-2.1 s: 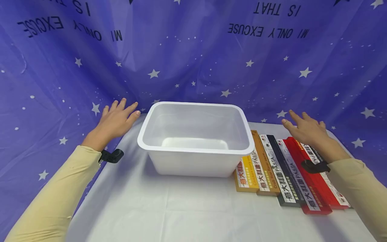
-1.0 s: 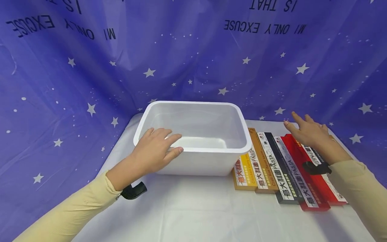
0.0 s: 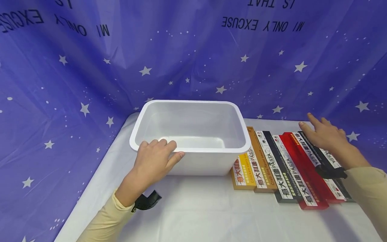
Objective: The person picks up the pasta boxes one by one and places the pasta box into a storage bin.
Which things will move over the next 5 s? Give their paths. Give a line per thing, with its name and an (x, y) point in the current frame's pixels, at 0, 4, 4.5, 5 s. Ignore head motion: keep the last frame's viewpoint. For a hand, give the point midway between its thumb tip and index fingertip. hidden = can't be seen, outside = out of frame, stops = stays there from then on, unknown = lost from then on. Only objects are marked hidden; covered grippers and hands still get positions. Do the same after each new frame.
orange-brown pasta box: hidden hidden (331, 119) (289, 99)

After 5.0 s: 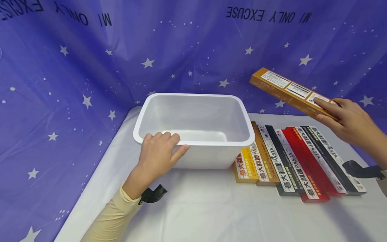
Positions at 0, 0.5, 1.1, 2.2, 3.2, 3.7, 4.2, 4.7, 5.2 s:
orange-brown pasta box: (294, 93) (258, 86) (222, 94) (192, 114) (186, 123) (187, 125) (191, 127) stops
right hand: (318, 107) (282, 97) (247, 101) (210, 113) (196, 121) (201, 125) (203, 128) stops

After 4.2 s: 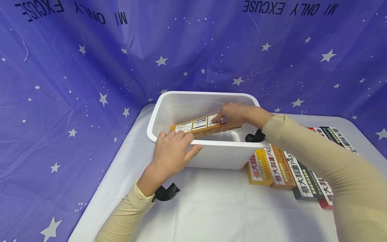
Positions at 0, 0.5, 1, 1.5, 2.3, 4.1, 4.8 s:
orange-brown pasta box: (204, 126) (204, 126) (205, 126) (208, 133) stops
black pasta box: (338, 138) (338, 138) (338, 138) (338, 138) hidden (351, 156) hidden
right hand: (216, 127) (217, 127) (218, 127) (219, 120) (239, 101) (363, 171) unknown

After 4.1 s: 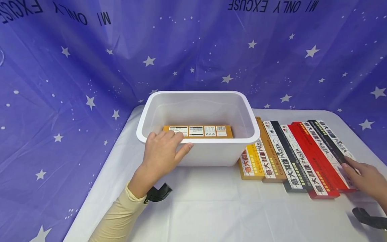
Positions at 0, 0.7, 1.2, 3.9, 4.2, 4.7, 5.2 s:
black pasta box: (336, 148) hidden hidden (340, 141) (342, 123) (313, 100) (276, 89)

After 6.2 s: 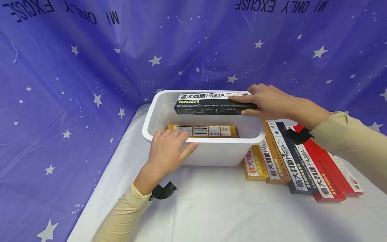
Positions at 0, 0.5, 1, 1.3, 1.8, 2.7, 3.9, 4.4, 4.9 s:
black pasta box: (215, 104) (200, 111) (195, 115) (196, 117) (196, 118) (202, 128) stops
right hand: (236, 107) (217, 110) (209, 114) (209, 116) (211, 118) (214, 115) (268, 106) (324, 135) (335, 153)

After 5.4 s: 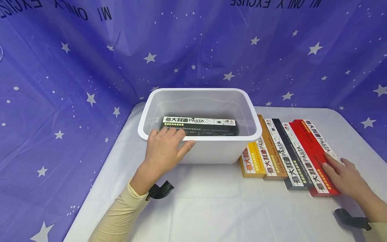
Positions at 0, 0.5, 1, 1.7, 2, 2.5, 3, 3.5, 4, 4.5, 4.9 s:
red pasta box: (322, 149) (323, 149) (329, 148) (331, 148) (331, 149) (330, 149) (331, 149) (328, 142) (324, 120) (300, 95) (268, 88)
right hand: (327, 159) (331, 160) (337, 161) (343, 166) (344, 168) (341, 167) (339, 165) (342, 159) (342, 134) (326, 110) (293, 101)

